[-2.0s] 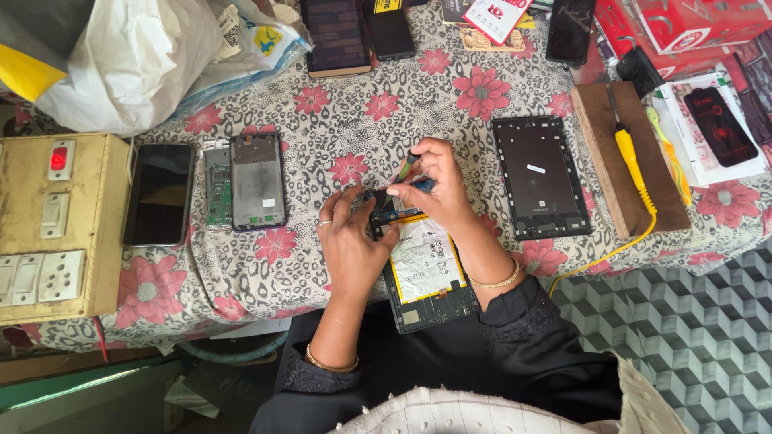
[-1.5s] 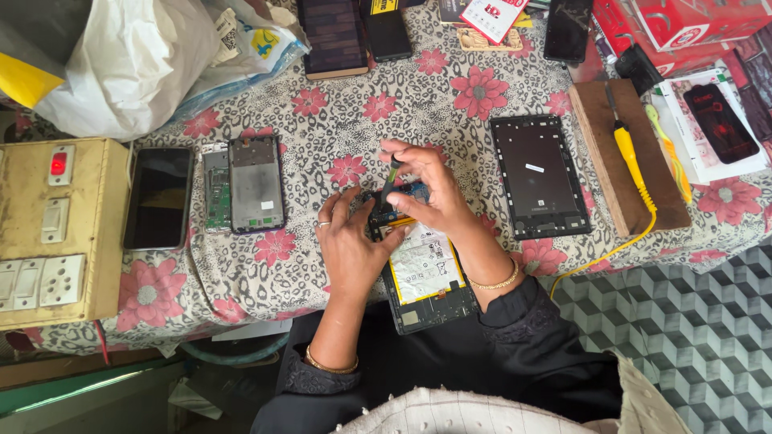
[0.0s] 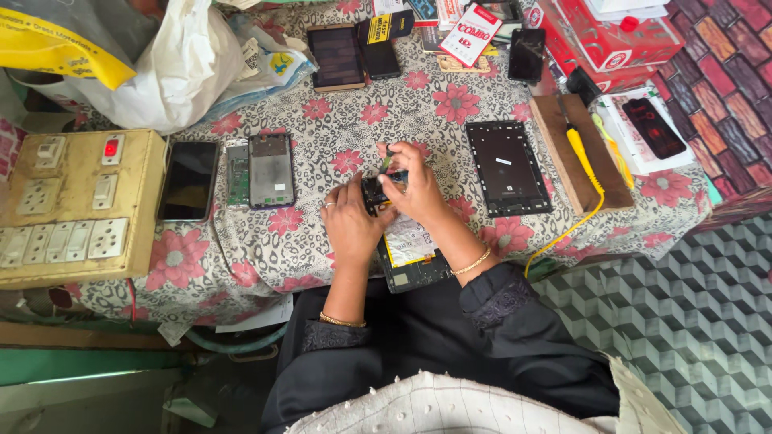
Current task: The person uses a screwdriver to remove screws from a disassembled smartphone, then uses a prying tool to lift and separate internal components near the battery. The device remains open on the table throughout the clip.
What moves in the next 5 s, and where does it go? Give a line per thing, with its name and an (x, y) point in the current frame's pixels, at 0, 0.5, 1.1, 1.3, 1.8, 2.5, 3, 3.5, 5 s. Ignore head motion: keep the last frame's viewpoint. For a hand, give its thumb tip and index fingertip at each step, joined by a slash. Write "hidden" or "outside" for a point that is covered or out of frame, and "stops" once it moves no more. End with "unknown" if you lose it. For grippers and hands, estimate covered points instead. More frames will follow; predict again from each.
green and black precision screwdriver: (386, 164) (385, 147) (387, 155) (392, 149) (388, 155) (386, 160) (381, 158) (385, 149) (380, 149)
opened tablet with exposed battery: (407, 234) (403, 218) stops
left hand: (393, 213)/(358, 176) (377, 211)/(360, 196) (356, 199)/(355, 195) (347, 185)/(342, 185) (343, 173)/(339, 170) (350, 180)/(347, 171) (353, 178)/(349, 171) stops
right hand: (380, 178)/(395, 148) (378, 162)/(393, 131) (377, 164)/(392, 138) (382, 163)/(403, 139) (384, 166)/(399, 147) (376, 167)/(393, 145) (372, 166)/(387, 141) (377, 165)/(389, 131) (382, 159)/(388, 137)

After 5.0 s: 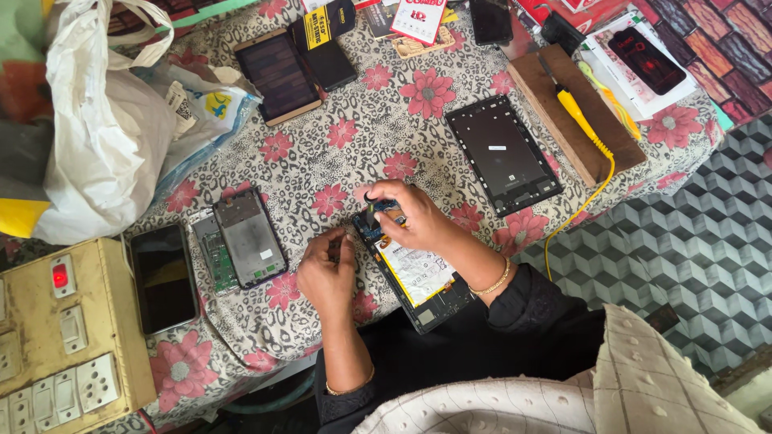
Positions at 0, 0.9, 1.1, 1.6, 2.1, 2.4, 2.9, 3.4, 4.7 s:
green and black precision screwdriver: (370, 207) (367, 209) (375, 201) (373, 197) (372, 198) (383, 203) (382, 194) (382, 190) (459, 139)
left hand: (346, 238)/(341, 232) (346, 237)/(340, 232) (346, 238)/(340, 232) (341, 235)/(340, 229) (344, 235)/(340, 230) (341, 235)/(340, 230) (341, 235)/(340, 230) (341, 235)/(340, 230) (394, 269)/(354, 214)
right hand: (375, 216)/(376, 194) (368, 224)/(373, 193) (363, 221)/(377, 186) (365, 212)/(373, 181) (365, 212)/(374, 186) (382, 203)/(388, 186) (375, 210)/(386, 180) (371, 209)/(387, 173) (445, 152)/(480, 110)

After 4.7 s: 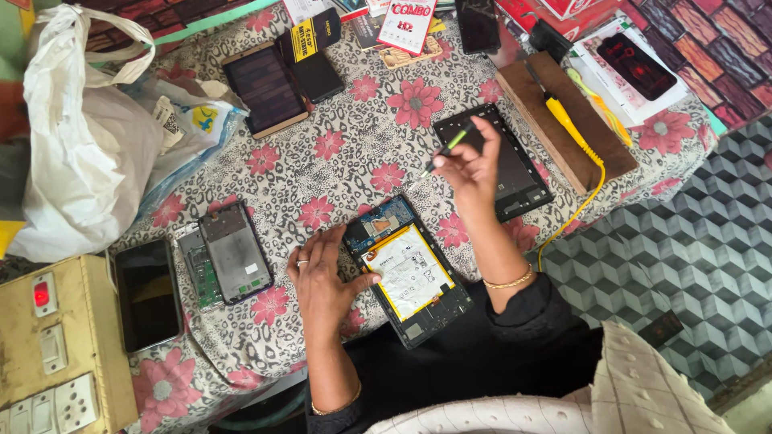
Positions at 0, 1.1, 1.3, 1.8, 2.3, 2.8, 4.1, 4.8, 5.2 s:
green and black precision screwdriver: (446, 149) (411, 178) (410, 178) (416, 174) (421, 175) (426, 180) (420, 192) (426, 184) (427, 184)
opened tablet with exposed battery: (407, 271) (419, 279) (417, 279) (414, 283) (416, 269) stops
left hand: (381, 282)/(340, 227) (390, 285)/(345, 246) (409, 316)/(357, 264) (425, 357)/(379, 284) (439, 325)/(389, 285) (441, 320)/(383, 283) (453, 316)/(413, 276) (452, 315)/(398, 283) (452, 314)/(396, 283)
right hand: (432, 163)/(467, 120) (404, 187)/(431, 146) (403, 186)/(432, 145) (404, 182)/(436, 143) (412, 182)/(443, 146) (422, 192)/(438, 149) (417, 204)/(430, 157) (418, 197)/(440, 153) (417, 196)/(441, 153)

